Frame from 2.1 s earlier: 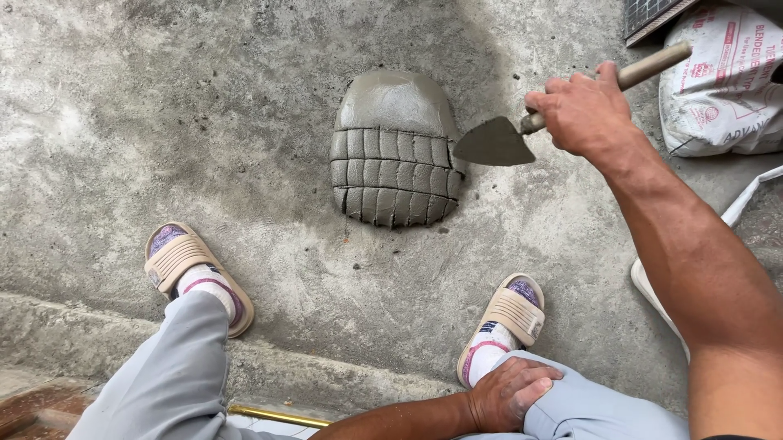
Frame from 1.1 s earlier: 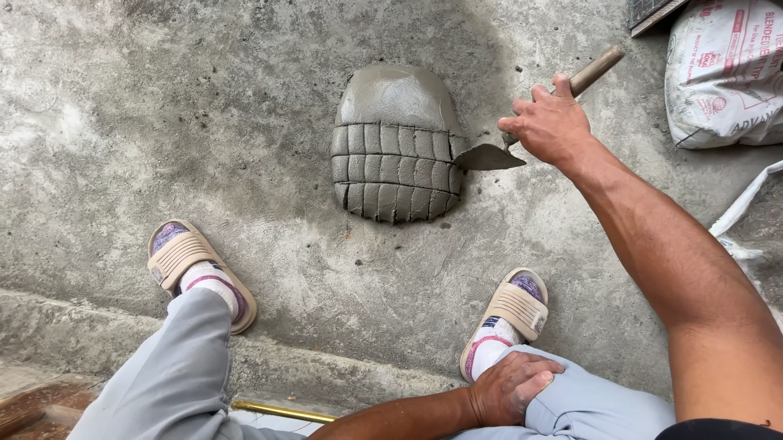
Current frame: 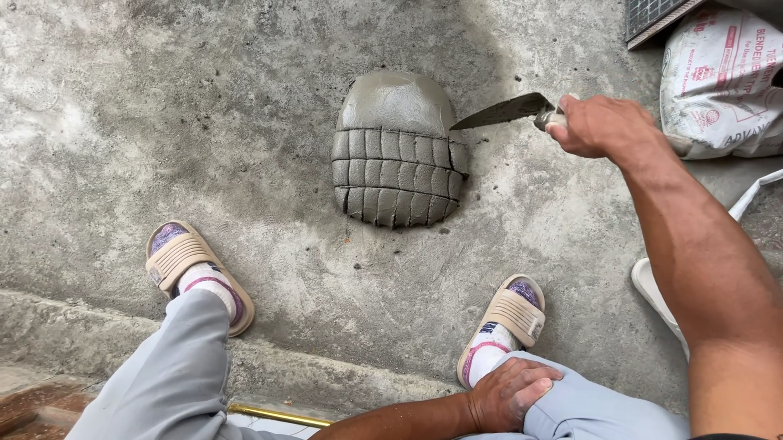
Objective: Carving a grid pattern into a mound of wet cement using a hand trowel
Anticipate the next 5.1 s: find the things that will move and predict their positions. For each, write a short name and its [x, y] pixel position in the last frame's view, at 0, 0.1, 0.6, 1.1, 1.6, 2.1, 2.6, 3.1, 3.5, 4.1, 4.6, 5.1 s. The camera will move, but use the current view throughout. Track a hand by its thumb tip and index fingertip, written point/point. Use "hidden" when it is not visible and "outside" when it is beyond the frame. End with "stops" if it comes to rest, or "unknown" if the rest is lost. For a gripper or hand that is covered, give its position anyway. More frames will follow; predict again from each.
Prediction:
hand trowel with wooden handle: [533, 109] [528, 116] [516, 120] [512, 123] [512, 128] [528, 132] [549, 173] [545, 209] [538, 211] [539, 190] [531, 177] [526, 173]
left hand: [540, 397]/[546, 386] [540, 397]/[546, 386] [538, 397]/[543, 386] [539, 396]/[544, 387] [540, 397]/[544, 386] [540, 397]/[546, 386] [544, 398]/[551, 387] [550, 405]/[556, 392] [550, 409]/[555, 391] [540, 386]/[548, 374] [536, 384]/[538, 384] [534, 376]/[547, 366]
right hand: [552, 129]/[567, 118] [543, 133]/[559, 112] [530, 136]/[555, 131] [521, 140]/[546, 134] [519, 146]/[546, 147] [537, 149]/[561, 149] [562, 186]/[573, 190] [561, 213]/[568, 220] [555, 218]/[560, 219] [568, 193]/[571, 180] [558, 182]/[560, 173] [552, 177]/[554, 166]

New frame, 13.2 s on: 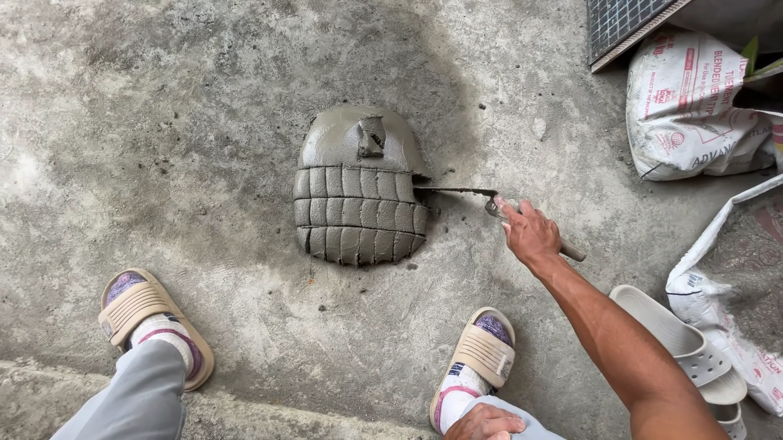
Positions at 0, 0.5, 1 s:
hand trowel with wooden handle: [485, 194] [492, 195] [495, 180]
right hand: [506, 228]/[500, 211] [520, 218]/[514, 204] [533, 204]/[517, 183]

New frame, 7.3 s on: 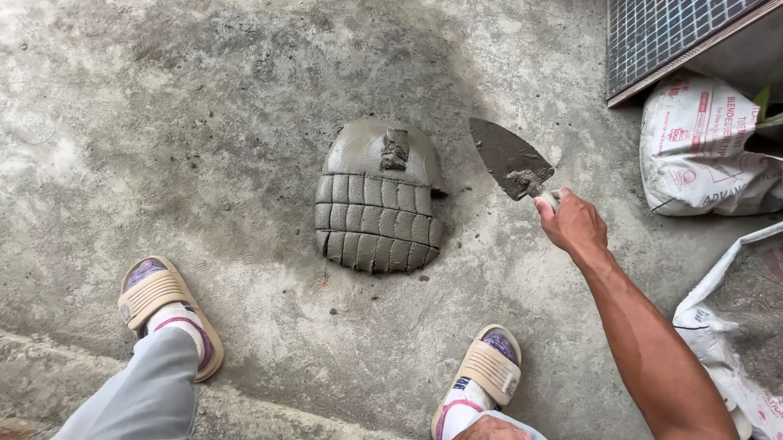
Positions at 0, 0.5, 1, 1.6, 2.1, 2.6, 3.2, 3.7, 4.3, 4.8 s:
hand trowel with wooden handle: [527, 178] [507, 199] [509, 259] [441, 340] [439, 326] [435, 322] [443, 323] [439, 322] [447, 332] [500, 317]
right hand: [538, 206]/[549, 202] [509, 227]/[519, 235] [510, 284]/[504, 278] [454, 351]/[450, 363] [450, 336]/[448, 351] [448, 330]/[444, 346] [457, 332]/[451, 346] [453, 330]/[446, 345] [462, 341]/[469, 328] [512, 326]/[524, 305]

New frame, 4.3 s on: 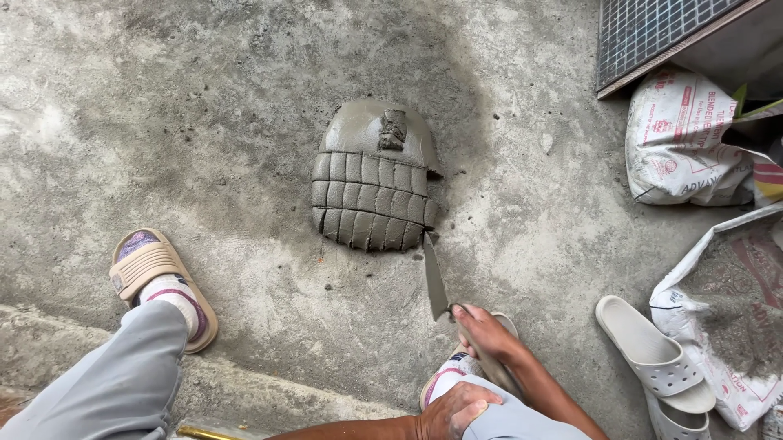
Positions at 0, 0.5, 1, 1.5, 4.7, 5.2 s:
hand trowel with wooden handle: [440, 302] [490, 291] [489, 255] [483, 265] [499, 178] [525, 204]
left hand: [481, 403]/[498, 403] [486, 423]/[488, 409] [481, 419]/[483, 404] [477, 412]/[485, 404] [474, 420]/[474, 400] [508, 422]/[522, 408]
right hand: [456, 310]/[462, 300] [503, 299]/[514, 281] [502, 263]/[508, 244] [494, 281]/[501, 260] [506, 193]/[524, 188] [531, 218]/[549, 205]

